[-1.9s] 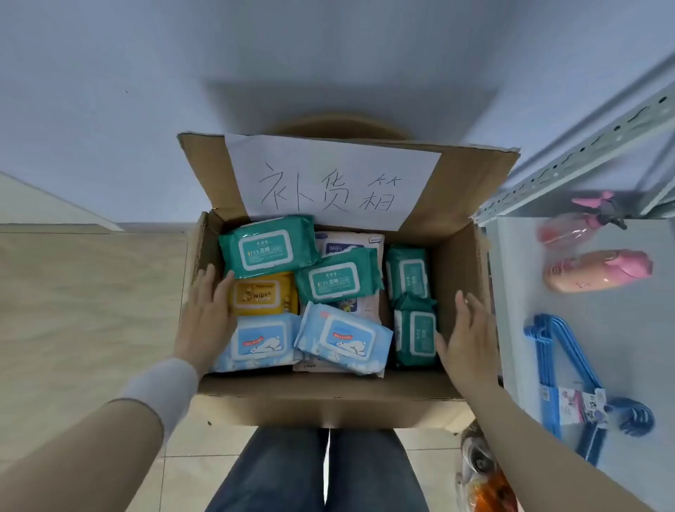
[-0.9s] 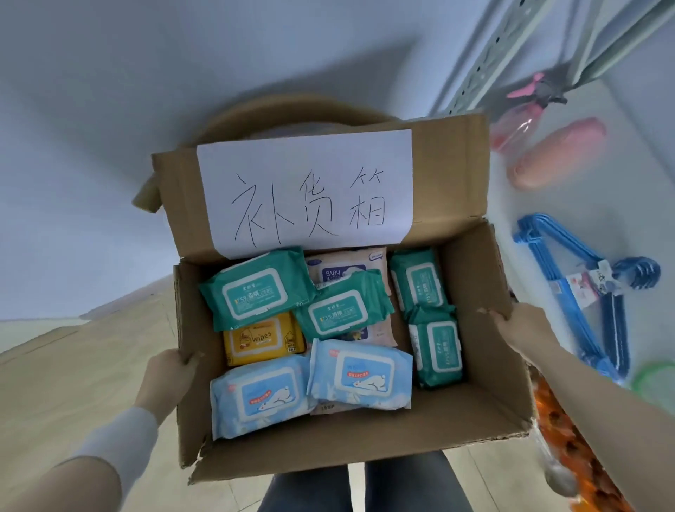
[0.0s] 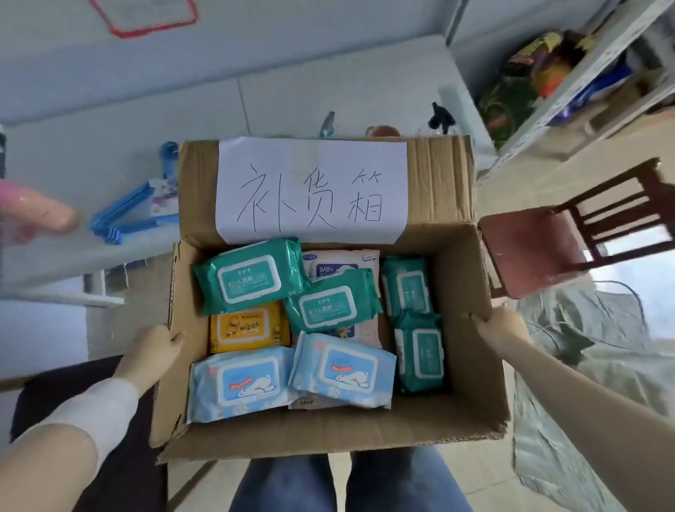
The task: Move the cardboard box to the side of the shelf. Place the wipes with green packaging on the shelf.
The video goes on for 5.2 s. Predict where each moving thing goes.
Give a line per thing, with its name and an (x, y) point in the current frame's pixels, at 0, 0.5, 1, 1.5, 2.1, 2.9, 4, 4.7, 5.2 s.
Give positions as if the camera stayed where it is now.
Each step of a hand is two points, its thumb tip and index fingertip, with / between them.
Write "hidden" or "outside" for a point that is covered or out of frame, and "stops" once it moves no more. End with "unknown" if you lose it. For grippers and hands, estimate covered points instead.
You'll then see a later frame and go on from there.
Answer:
cardboard box with paper sign: (331, 311) (514, 254) (584, 259) (564, 255) (553, 251) (546, 251) stops
green wipes pack: (251, 277) (251, 277) (251, 277) (251, 277) (251, 277) (251, 277) (568, 196) outside outside
green wipes pack: (331, 303) (331, 303) (331, 303) (331, 303) (331, 303) (331, 303) (569, 242) outside outside
left hand: (183, 333)/(170, 357) (392, 184)/(378, 191) (517, 149)/(499, 152) (520, 157)/(506, 156) (513, 164)/(501, 157) (536, 159)/(533, 151) (576, 189)/(574, 177) outside outside
right hand: (471, 316)/(480, 331) (657, 343)/(663, 364) outside (632, 336)/(625, 353) (603, 328)/(598, 338) (611, 317)/(632, 337) (564, 242)/(563, 256) outside outside

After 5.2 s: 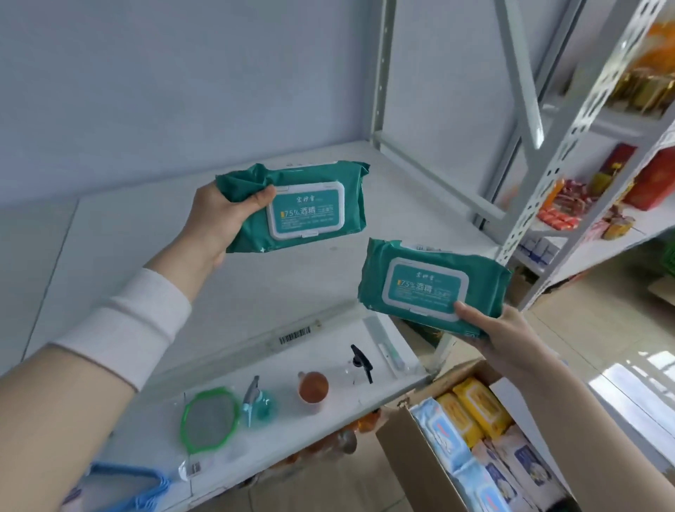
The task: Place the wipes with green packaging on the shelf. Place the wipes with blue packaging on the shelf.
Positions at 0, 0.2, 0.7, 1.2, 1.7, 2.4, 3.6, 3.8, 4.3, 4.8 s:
green wipes pack: (297, 207) (260, 201) (268, 163) (253, 150) stops
green wipes pack: (432, 287) (391, 247) (361, 156) (330, 138) (322, 137) stops
blue wipes pack: (439, 431) (439, 431) (439, 431) (439, 431) (439, 431) (439, 431) (439, 431) (439, 435) (454, 440) (455, 439)
blue wipes pack: (480, 489) (480, 489) (480, 489) (480, 489) (480, 489) (480, 489) (480, 489) (489, 507) (500, 507) (503, 503)
left hand: (275, 187)/(268, 177) (238, 182)/(233, 175) (248, 155)/(248, 148) (233, 146)/(232, 132) (237, 168)/(199, 148) (384, 259)/(377, 244) (452, 432)/(434, 401) (449, 432)/(424, 398) (460, 434)/(439, 416) (460, 433)/(449, 420)
right hand: (469, 318)/(447, 295) (419, 274)/(410, 264) (378, 166)/(375, 167) (341, 150)/(342, 139) (344, 155)/(363, 133) (436, 259)/(441, 234) outside (496, 508)/outside outside (506, 511)/outside

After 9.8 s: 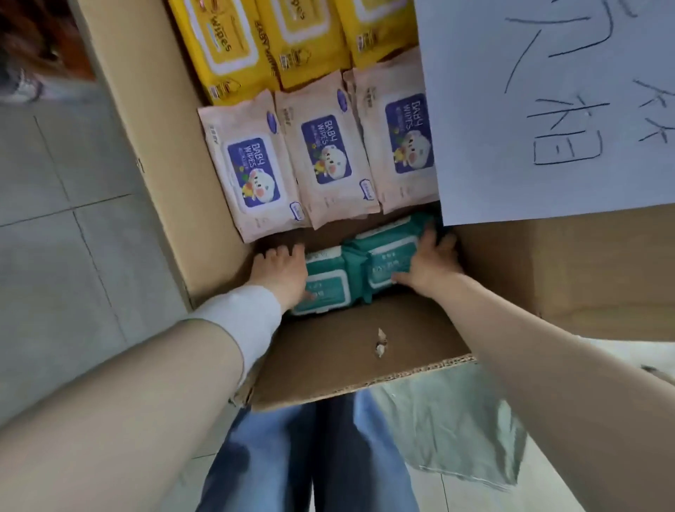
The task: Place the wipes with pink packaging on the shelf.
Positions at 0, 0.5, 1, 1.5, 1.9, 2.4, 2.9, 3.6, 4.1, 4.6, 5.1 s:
green wipes pack: (322, 283) (320, 295) (327, 295) (237, 319) hidden hidden hidden hidden hidden hidden hidden
green wipes pack: (390, 254) (382, 250) (374, 255) (398, 275) hidden hidden hidden hidden hidden hidden hidden
left hand: (312, 294)/(296, 246) (321, 306)/(291, 272) (312, 332)/(306, 276) (216, 332)/(179, 278) unknown
right hand: (388, 272)/(427, 222) (389, 261)/(434, 223) (373, 269)/(407, 239) (396, 279)/(434, 246) unknown

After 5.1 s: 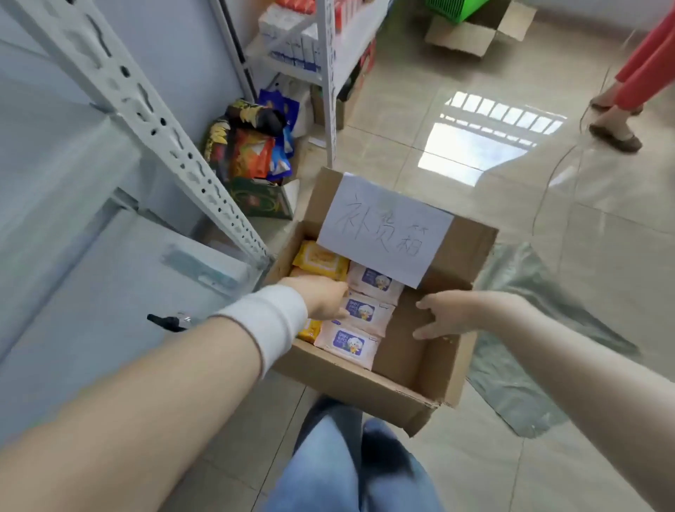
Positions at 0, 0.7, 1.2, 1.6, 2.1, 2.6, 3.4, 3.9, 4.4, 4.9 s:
pink baby wipes pack: (362, 311) (360, 313) (364, 314) (341, 310) outside hidden outside outside outside outside
pink baby wipes pack: (348, 343) (352, 342) (353, 341) (400, 358) outside hidden outside outside outside outside
left hand: (350, 312)/(341, 292) (365, 312)/(329, 295) (362, 304)/(348, 298) (336, 306)/(325, 300) outside unknown
right hand: (410, 334)/(418, 306) (357, 347)/(372, 349) (357, 342)/(364, 345) (406, 360)/(408, 360) outside/(253, 497) unknown

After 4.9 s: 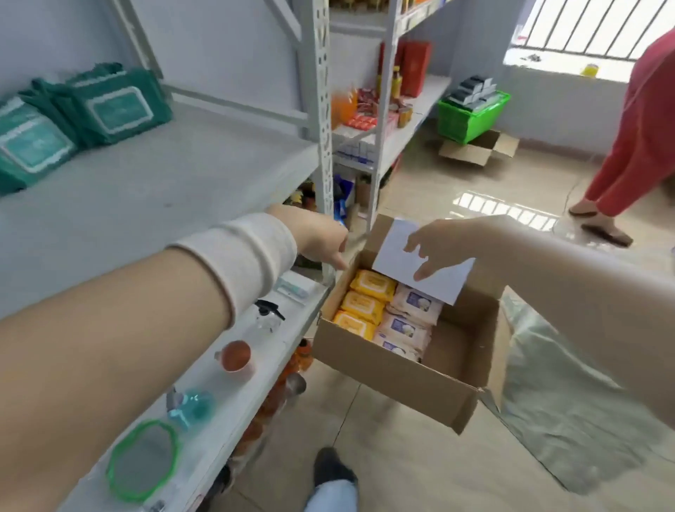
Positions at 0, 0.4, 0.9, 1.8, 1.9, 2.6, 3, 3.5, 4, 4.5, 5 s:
pink baby wipes pack: (417, 303) (417, 303) (417, 303) (426, 313) (425, 313) (408, 304) (392, 271) (88, 286) outside outside outside
pink baby wipes pack: (405, 330) (405, 330) (405, 330) (413, 333) (412, 333) (439, 353) (438, 318) (305, 292) outside outside outside
left hand: (352, 266)/(335, 253) (411, 285)/(403, 280) (412, 306)/(398, 296) (419, 307)/(399, 297) (419, 306)/(404, 304) (397, 303)/(382, 285) (366, 275)/(367, 250) outside/(12, 278) outside outside outside
right hand: (415, 274)/(408, 247) (466, 314)/(471, 307) (415, 329)/(422, 335) (409, 327)/(411, 335) (409, 327)/(411, 334) (443, 347)/(446, 357) (448, 311)/(441, 320) (322, 289)/(308, 281) outside outside outside

